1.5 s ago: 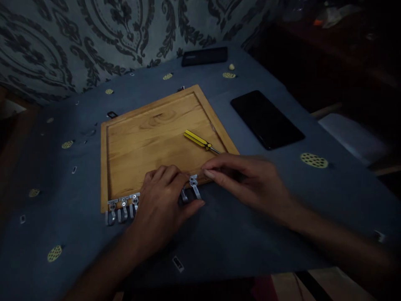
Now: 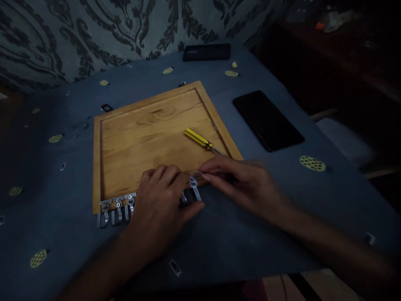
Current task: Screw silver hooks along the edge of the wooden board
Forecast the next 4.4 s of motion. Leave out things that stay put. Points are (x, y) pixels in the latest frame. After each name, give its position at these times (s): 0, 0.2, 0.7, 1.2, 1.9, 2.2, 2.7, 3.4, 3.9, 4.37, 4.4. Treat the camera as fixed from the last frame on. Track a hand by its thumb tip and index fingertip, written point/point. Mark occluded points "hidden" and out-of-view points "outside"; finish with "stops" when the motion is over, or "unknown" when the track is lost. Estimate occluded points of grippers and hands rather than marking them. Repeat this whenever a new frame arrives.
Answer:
right hand: (203, 174)/(196, 175) (203, 173)/(197, 176) (200, 175)/(196, 180) (197, 177)/(192, 179) (197, 176)/(192, 178) (197, 176)/(192, 179) (195, 179)/(192, 184) (193, 179)/(186, 180) (196, 180)/(187, 179) stops

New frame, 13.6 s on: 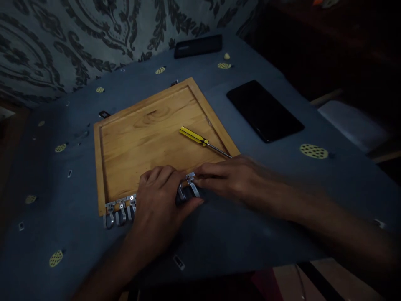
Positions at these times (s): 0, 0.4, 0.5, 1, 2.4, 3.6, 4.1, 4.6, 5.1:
yellow and black screwdriver: (204, 142) (204, 142) (204, 142) (204, 142) (206, 150) (194, 166) (175, 165) (173, 164) (173, 167)

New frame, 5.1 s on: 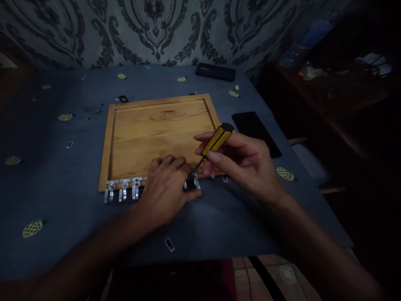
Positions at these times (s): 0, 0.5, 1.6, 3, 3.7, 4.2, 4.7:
yellow and black screwdriver: (212, 148) (210, 151) (220, 142) (197, 120) stops
left hand: (199, 190)/(191, 174) (199, 190)/(192, 175) (199, 190)/(193, 176) (202, 184)/(194, 168) (196, 180)/(202, 150) (197, 181)/(200, 156) (200, 183)/(201, 158)
right hand: (200, 154)/(194, 143) (199, 158)/(197, 149) (209, 131)/(211, 121) (96, 117)/(98, 109) (100, 123)/(99, 114) (98, 120)/(98, 112) (101, 110)/(103, 102)

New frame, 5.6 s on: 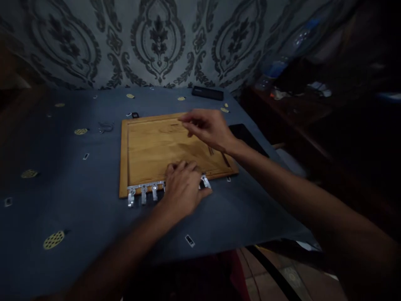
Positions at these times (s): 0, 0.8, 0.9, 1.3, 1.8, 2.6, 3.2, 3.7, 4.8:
yellow and black screwdriver: (210, 148) (210, 148) (210, 148) (210, 148) (214, 133) (244, 140) (242, 144) (242, 147) (251, 143)
right hand: (182, 124)/(177, 121) (219, 156)/(214, 161) (218, 156)/(215, 161) (212, 148)/(210, 142) (203, 132)/(203, 125) (223, 145)/(222, 141) (217, 150)/(220, 146) (217, 159)/(216, 149) (219, 152)/(220, 152)

